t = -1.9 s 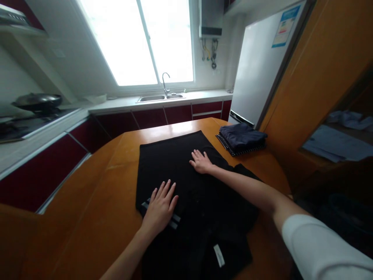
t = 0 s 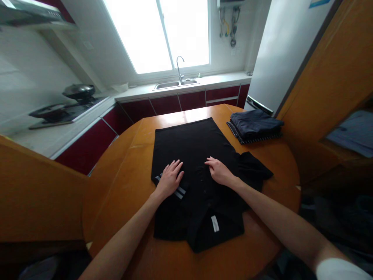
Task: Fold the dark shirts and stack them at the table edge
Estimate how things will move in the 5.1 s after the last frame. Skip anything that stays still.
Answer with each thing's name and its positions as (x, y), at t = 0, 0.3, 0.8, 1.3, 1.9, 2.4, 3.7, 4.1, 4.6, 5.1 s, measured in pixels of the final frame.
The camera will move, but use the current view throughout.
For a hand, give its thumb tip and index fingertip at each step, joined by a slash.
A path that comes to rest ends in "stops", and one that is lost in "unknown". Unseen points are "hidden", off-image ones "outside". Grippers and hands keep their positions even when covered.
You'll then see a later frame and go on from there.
left hand: (183, 171)/(184, 163) (183, 172)/(183, 163) (183, 171)/(183, 163) (183, 171)/(183, 162) (183, 171)/(183, 162) (183, 171)/(184, 162) (220, 177)/(221, 178) (221, 156)/(221, 151) (224, 153)/(223, 150) (174, 160)/(177, 158)
right hand: (209, 167)/(203, 163) (209, 168)/(203, 164) (207, 169)/(203, 164) (239, 159)/(235, 154) (264, 170)/(263, 166) (242, 151)/(241, 150) (233, 149)/(232, 151) (234, 150)/(233, 151) (236, 146)/(234, 151) (230, 153)/(225, 145)

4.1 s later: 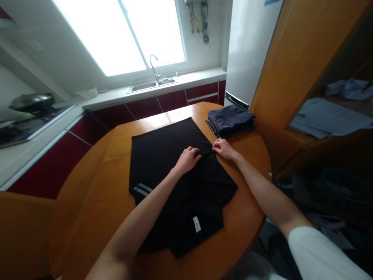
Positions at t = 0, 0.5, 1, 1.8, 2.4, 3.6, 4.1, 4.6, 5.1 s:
left hand: (200, 156)/(200, 152) (203, 153)/(203, 149) (150, 169)/(153, 166) (116, 181)/(121, 177) (125, 179)/(128, 177) (143, 180)/(143, 179) (142, 177)/(144, 178) (130, 180)/(134, 177) (135, 180)/(141, 177)
right hand: (213, 148)/(212, 150) (214, 144)/(213, 149) (208, 152)/(204, 144) (215, 152)/(217, 144) (220, 146)/(219, 147) (203, 162)/(199, 153) (205, 153)/(202, 144) (201, 160)/(197, 146) (199, 164)/(192, 152)

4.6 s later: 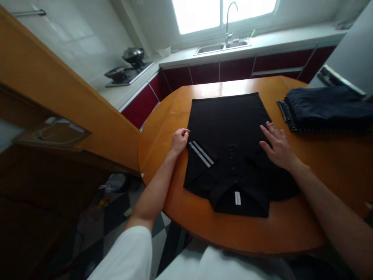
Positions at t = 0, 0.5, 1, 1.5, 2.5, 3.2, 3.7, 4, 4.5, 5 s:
left hand: (187, 133)/(189, 133) (190, 135)/(194, 135) (194, 135)/(197, 135) (194, 135)/(197, 135) (194, 136)/(197, 135) (197, 135)/(200, 136) (225, 164)/(231, 160) (225, 196)/(234, 182) (221, 218)/(230, 191) (214, 202)/(226, 190)
right hand: (260, 141)/(260, 126) (256, 145)/(253, 130) (245, 161)/(241, 144) (258, 143)/(254, 132) (262, 141)/(254, 133) (258, 143)/(251, 138) (258, 151)/(250, 145) (253, 196)/(242, 179) (261, 214)/(249, 191) (269, 205)/(253, 194)

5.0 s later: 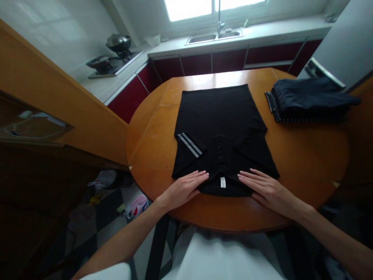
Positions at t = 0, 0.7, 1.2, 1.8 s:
left hand: (201, 189)/(212, 177) (203, 168)/(205, 168) (204, 155)/(202, 161) (202, 161)/(203, 157)
right hand: (252, 189)/(237, 179) (247, 172)/(242, 168) (243, 155)/(241, 153) (244, 160)/(242, 155)

